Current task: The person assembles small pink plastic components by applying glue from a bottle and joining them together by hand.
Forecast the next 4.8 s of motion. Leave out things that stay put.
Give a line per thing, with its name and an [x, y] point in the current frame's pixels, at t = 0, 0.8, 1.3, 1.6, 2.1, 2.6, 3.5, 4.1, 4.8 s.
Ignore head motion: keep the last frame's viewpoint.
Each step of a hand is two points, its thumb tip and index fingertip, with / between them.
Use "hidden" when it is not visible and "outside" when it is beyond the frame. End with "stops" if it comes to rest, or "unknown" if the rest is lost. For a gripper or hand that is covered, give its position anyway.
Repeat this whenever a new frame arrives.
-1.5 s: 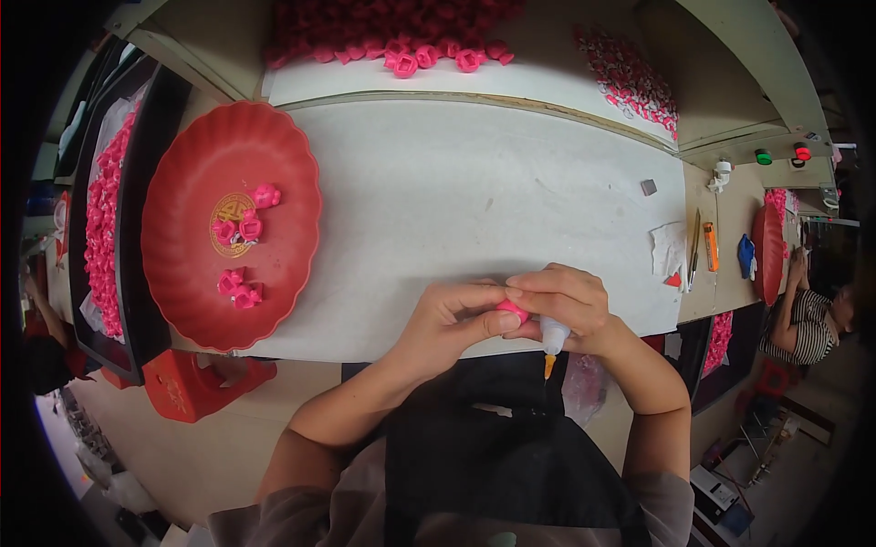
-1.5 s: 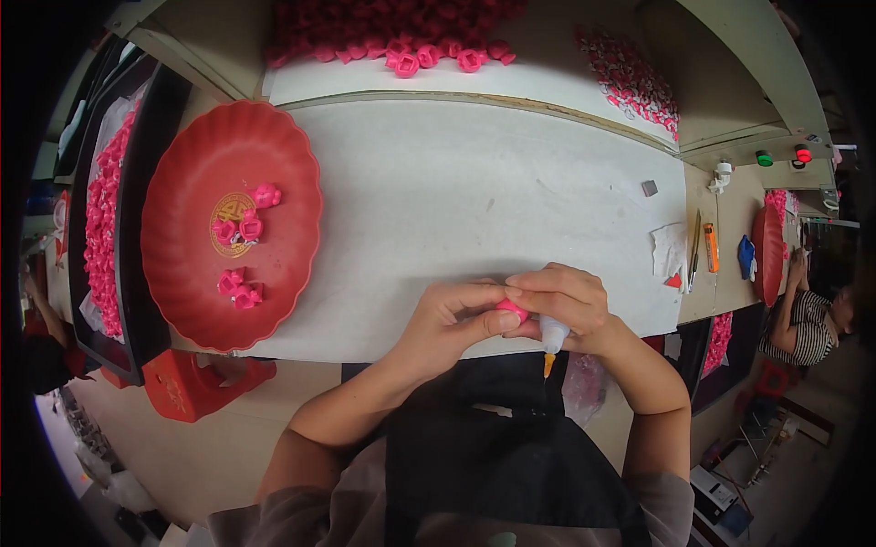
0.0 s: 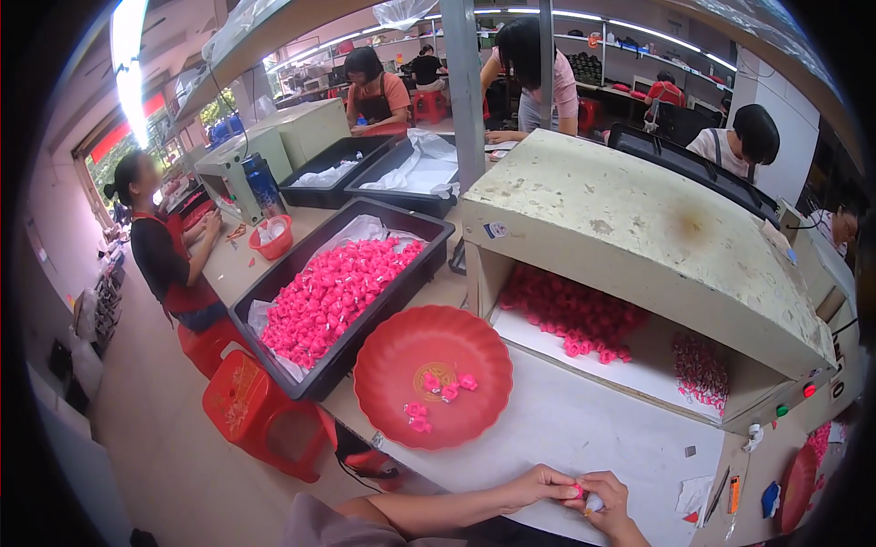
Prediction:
white glue bottle with orange nozzle: [593, 503] [592, 504] [592, 507] [593, 506] [592, 508] [587, 509] [589, 504] [590, 512] [589, 527]
left hand: [572, 494]/[580, 495] [570, 496]/[579, 499] [570, 497]/[580, 499] [571, 498]/[581, 501] [571, 497]/[581, 498] [573, 496]/[578, 503] [572, 492]/[575, 499] [573, 496]/[580, 499] [572, 512]/[586, 503]

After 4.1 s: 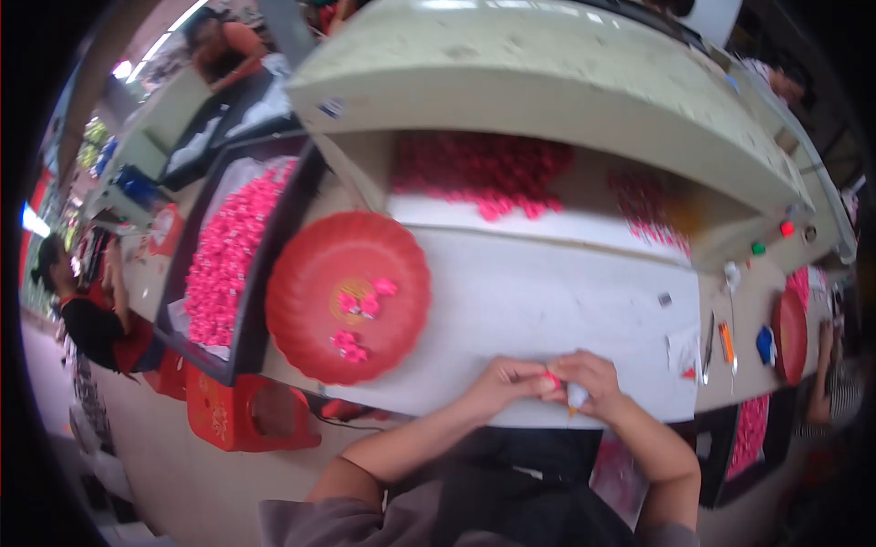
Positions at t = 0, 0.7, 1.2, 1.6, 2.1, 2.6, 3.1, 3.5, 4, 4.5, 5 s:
small pink plastic toy figure: [550, 382] [552, 398] [559, 396] [559, 390] [561, 401] [560, 396] [561, 390] [562, 397] [559, 396] [562, 386] [557, 383]
white glue bottle with orange nozzle: [576, 397] [580, 418] [593, 412] [604, 411] [591, 420] [589, 419] [589, 407] [589, 415] [589, 419] [590, 403] [586, 409]
left hand: [550, 384]/[560, 384] [554, 406]/[567, 390] [561, 407]/[568, 392] [560, 403]/[568, 387] [562, 411]/[573, 399] [562, 404]/[571, 396] [561, 396]/[569, 395] [562, 401]/[571, 399] [562, 404]/[574, 392] [563, 395]/[569, 380] [546, 371]/[556, 370]
right hand: [552, 396]/[551, 370] [551, 413]/[556, 389] [553, 413]/[562, 387] [563, 414]/[575, 380] [556, 414]/[565, 388] [554, 410]/[564, 385] [551, 407]/[565, 384] [554, 409]/[565, 387] [556, 408]/[562, 384] [552, 397]/[569, 372] [550, 394]/[569, 378]

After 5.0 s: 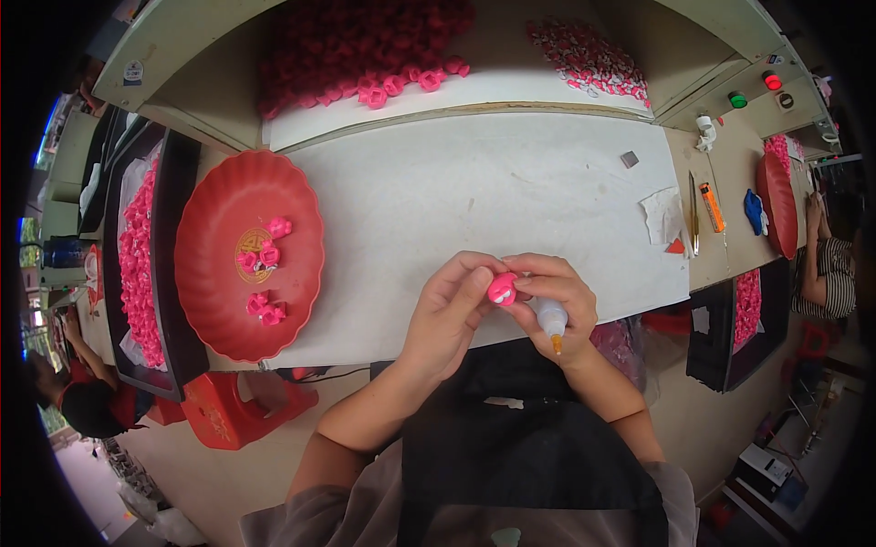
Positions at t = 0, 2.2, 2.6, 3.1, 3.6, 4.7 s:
small pink plastic toy figure: [502, 289] hidden [501, 302] [515, 289] [505, 267] [503, 269]
white glue bottle with orange nozzle: [550, 317] [607, 358] [612, 358] [677, 279] [666, 236] [609, 263]
white tissue: [662, 216] [662, 216] [662, 216] [662, 216] [662, 216] [562, 255]
right hand: [498, 304]/[516, 280] [567, 386]/[623, 346] [577, 386]/[630, 348] [656, 282]/[682, 258] [654, 229]/[663, 215] [575, 254]/[582, 244]

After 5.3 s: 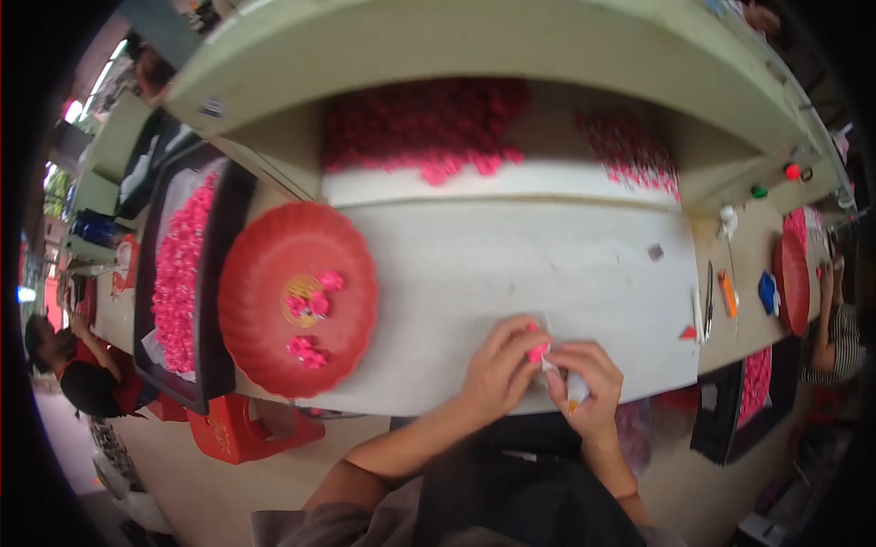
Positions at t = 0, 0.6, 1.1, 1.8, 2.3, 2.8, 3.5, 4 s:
small pink plastic toy figure: [537, 351] [549, 343] [551, 341] [487, 305] [480, 304] [486, 311] [504, 332] [510, 339]
white glue bottle with orange nozzle: [576, 392] [579, 371] [594, 356] [653, 331] [654, 339] [650, 338] [667, 337] [641, 350]
white tissue: [550, 369] [545, 401] [545, 398] [619, 337] [622, 343] [619, 344] [625, 336] [625, 336]
left hand: [537, 359]/[546, 336] [546, 351]/[555, 330] [552, 348]/[558, 327] [501, 315]/[497, 290] [494, 317]/[487, 286] [496, 327]/[495, 296] [518, 344]/[516, 319] [518, 355]/[521, 325]
right hand: [552, 371]/[555, 356] [557, 356]/[564, 351] [566, 344]/[569, 344] [641, 312]/[653, 301] [642, 318]/[648, 311] [635, 320]/[638, 316] [652, 328]/[667, 310] [621, 356]/[641, 336]

